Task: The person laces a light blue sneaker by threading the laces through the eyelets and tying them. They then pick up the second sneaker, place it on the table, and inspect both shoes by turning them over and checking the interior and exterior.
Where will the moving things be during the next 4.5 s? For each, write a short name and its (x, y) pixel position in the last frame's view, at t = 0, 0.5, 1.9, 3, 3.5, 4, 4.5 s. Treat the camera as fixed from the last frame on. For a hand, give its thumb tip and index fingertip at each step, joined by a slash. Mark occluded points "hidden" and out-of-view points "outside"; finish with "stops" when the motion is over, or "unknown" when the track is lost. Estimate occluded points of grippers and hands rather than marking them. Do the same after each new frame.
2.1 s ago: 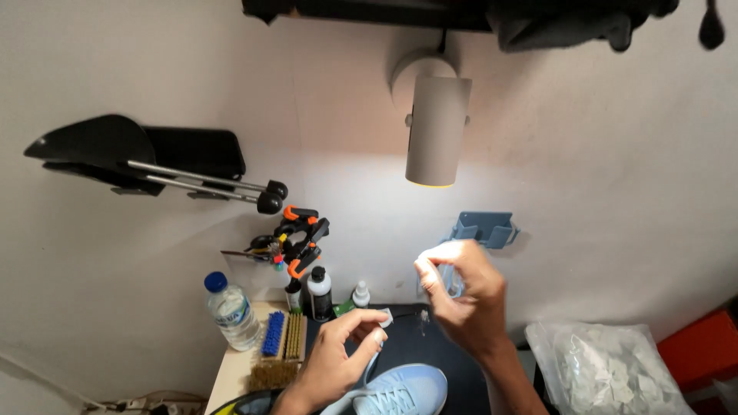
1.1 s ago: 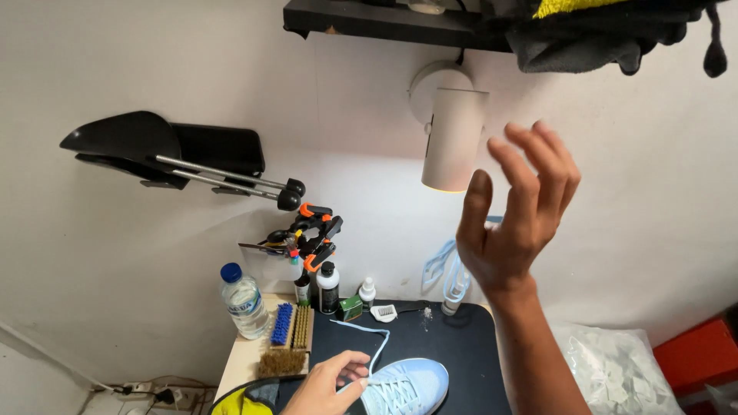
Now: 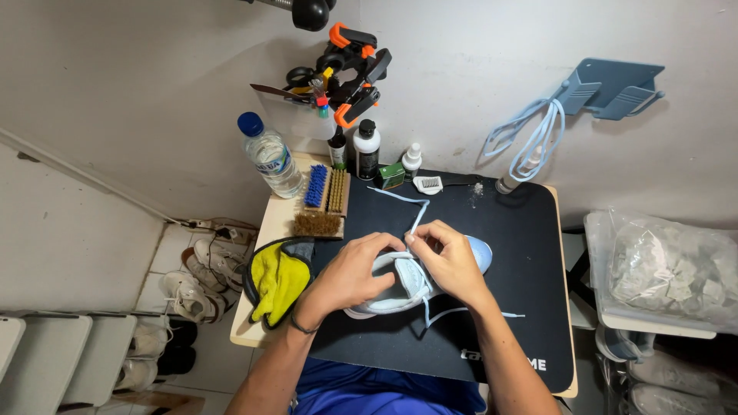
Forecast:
light blue sneaker with laces: (406, 280) (411, 274) (415, 262) (410, 268) (417, 267) (417, 269) (433, 263)
light blue shoelace: (414, 248) (418, 242) (411, 257) (398, 266) (408, 265) (411, 258) (427, 249)
left hand: (392, 274)/(403, 250) (402, 261)/(407, 245) (396, 284)/(406, 286) (375, 263)/(375, 263) (402, 276)/(388, 272) (400, 267)/(401, 239) (421, 270)/(413, 250)
right hand: (410, 240)/(409, 243) (411, 236)/(413, 239) (414, 260)/(424, 259) (415, 269)/(421, 259) (414, 270)/(421, 258) (414, 267)/(420, 259) (425, 264)/(426, 256)

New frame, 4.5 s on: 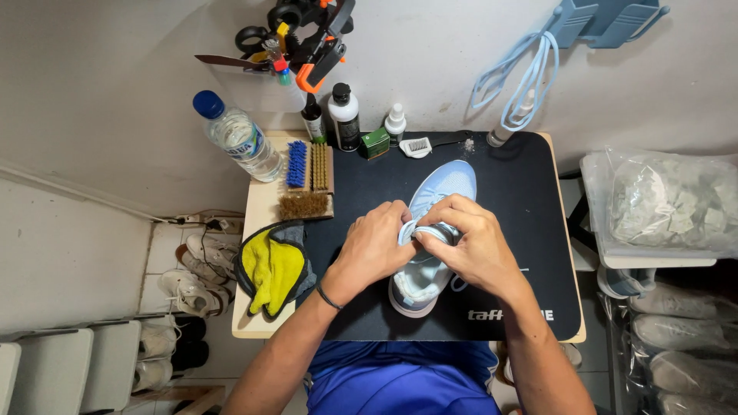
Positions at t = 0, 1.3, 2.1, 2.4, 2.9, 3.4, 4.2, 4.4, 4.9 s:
light blue sneaker with laces: (429, 234) (442, 234) (438, 232) (439, 231) (440, 233) (438, 234) (440, 234) (441, 234) (448, 236)
light blue shoelace: (421, 219) (438, 214) (439, 212) (440, 211) (438, 214) (435, 218) (440, 211) (440, 214) (455, 224)
left hand: (417, 241)/(406, 222) (422, 250)/(418, 220) (409, 236)/(412, 223) (415, 243)/(414, 221) (422, 253)/(421, 223) (417, 241)/(417, 226) (422, 239)/(424, 222) (426, 248)/(427, 207) (412, 238)/(430, 211)
right hand: (420, 235)/(420, 227) (433, 241)/(433, 233) (445, 244)/(437, 243) (446, 251)/(439, 249) (443, 249)/(437, 245) (445, 253)/(438, 249) (444, 247)/(441, 240) (437, 245)/(438, 234) (469, 248)/(471, 236)

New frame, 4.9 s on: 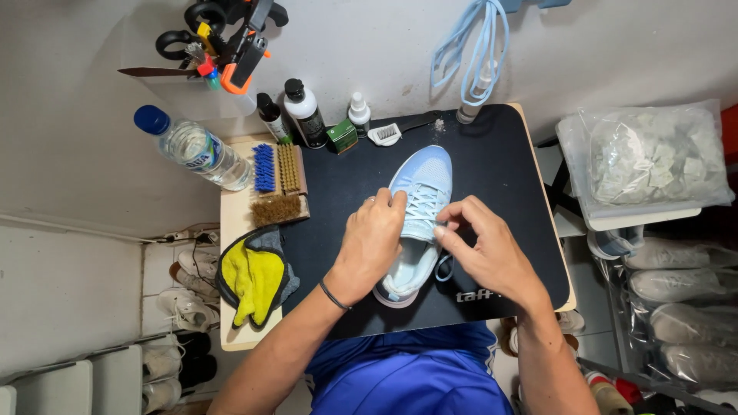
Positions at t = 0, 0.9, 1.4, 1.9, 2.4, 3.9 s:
light blue sneaker with laces: (417, 224) (404, 222) (403, 217) stops
light blue shoelace: (423, 210) (417, 224) (416, 207) (413, 202) (410, 200) (407, 205)
left hand: (384, 230)/(398, 200) (400, 236)/(406, 222) (400, 233)/(406, 221) (413, 258)/(416, 202) (391, 232)/(392, 176) (416, 247)/(405, 273)
right hand: (438, 233)/(440, 220) (420, 258)/(421, 246) (415, 246)/(430, 240) (422, 239)/(415, 206) (416, 249)/(418, 208) (422, 242)/(423, 206)

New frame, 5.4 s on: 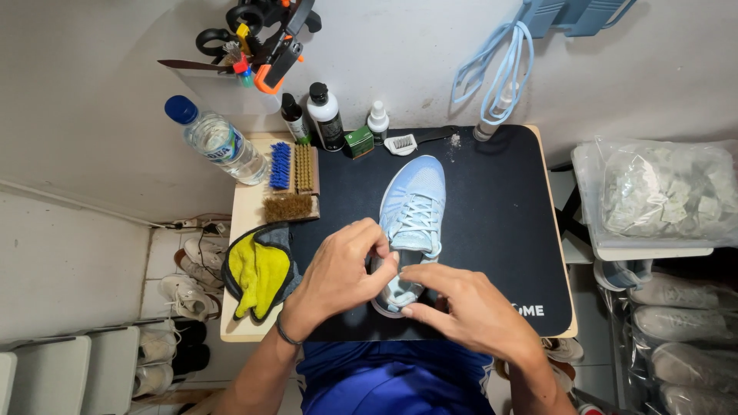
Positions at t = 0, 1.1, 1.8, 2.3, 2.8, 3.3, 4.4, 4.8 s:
left hand: (390, 256)/(378, 257) (385, 245)/(379, 240) (407, 277)/(419, 260) (425, 282)/(425, 268) (426, 233)/(414, 279) (423, 250)/(411, 286) (391, 243)/(397, 227) (389, 247)/(389, 210)
right hand: (404, 311)/(400, 280) (377, 293)/(417, 291) (439, 261)/(443, 253) (430, 257)/(441, 246) (436, 255)/(440, 237) (431, 236)/(440, 230) (439, 251)/(439, 209) (415, 267)/(431, 268)

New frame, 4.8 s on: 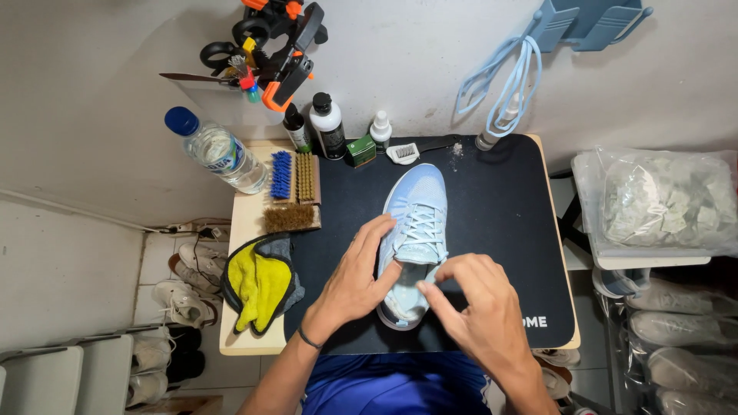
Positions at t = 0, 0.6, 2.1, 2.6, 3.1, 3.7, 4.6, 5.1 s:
light blue sneaker with laces: (414, 242) (416, 241) (440, 241) (451, 239) (454, 240) (457, 240) (530, 253) (527, 252)
light blue shoelace: (421, 227) (422, 227) (447, 231) (459, 227) (463, 224) (468, 222) (541, 231) (535, 232)
left hand: (396, 263)/(395, 223) (399, 261)/(391, 219) (416, 225)/(411, 208) (424, 227)/(419, 211) (436, 224)/(424, 217) (437, 229)/(436, 224) (531, 271)/(503, 244) (517, 276)/(502, 252)
right hand: (423, 284)/(440, 285) (374, 302)/(410, 273) (483, 246)/(463, 231) (493, 245)/(472, 230) (501, 245)/(479, 238) (499, 288)/(492, 265) (599, 327)/(576, 287) (659, 296)/(674, 310)

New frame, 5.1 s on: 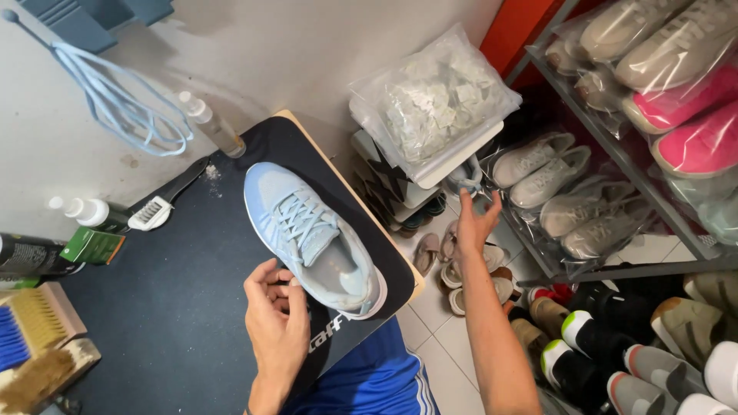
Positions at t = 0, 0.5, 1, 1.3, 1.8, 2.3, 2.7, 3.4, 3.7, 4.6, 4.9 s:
light blue sneaker with laces: (311, 240) (311, 240) (311, 240) (311, 240) (311, 240) (311, 240) (311, 240) (311, 240) (311, 240) (342, 237) (350, 231)
light blue sneaker without laces: (464, 176) (464, 179) (495, 217) (528, 208) (282, 244) (168, 328) (195, 310) stops
light blue shoelace: (300, 219) (300, 219) (300, 219) (300, 219) (300, 219) (300, 219) (300, 219) (300, 219) (300, 219) (324, 215) (331, 209)
left hand: (294, 282)/(276, 264) (303, 273)/(278, 254) (301, 287)/(279, 262) (287, 299)/(275, 277) (178, 403)/(191, 344) outside/(89, 383) (146, 389)/(159, 344) (139, 404)/(119, 409) outside (294, 295)/(262, 266) (311, 293)/(302, 253)
right hand: (465, 192)/(491, 191) (475, 175)/(484, 176) (526, 255)/(522, 253) (554, 291)/(543, 265) (374, 347)/(340, 296) outside/(243, 353) outside/(238, 364) outside/(232, 373) (251, 410)/(259, 400) (375, 308)/(422, 244) (408, 291)/(430, 234)

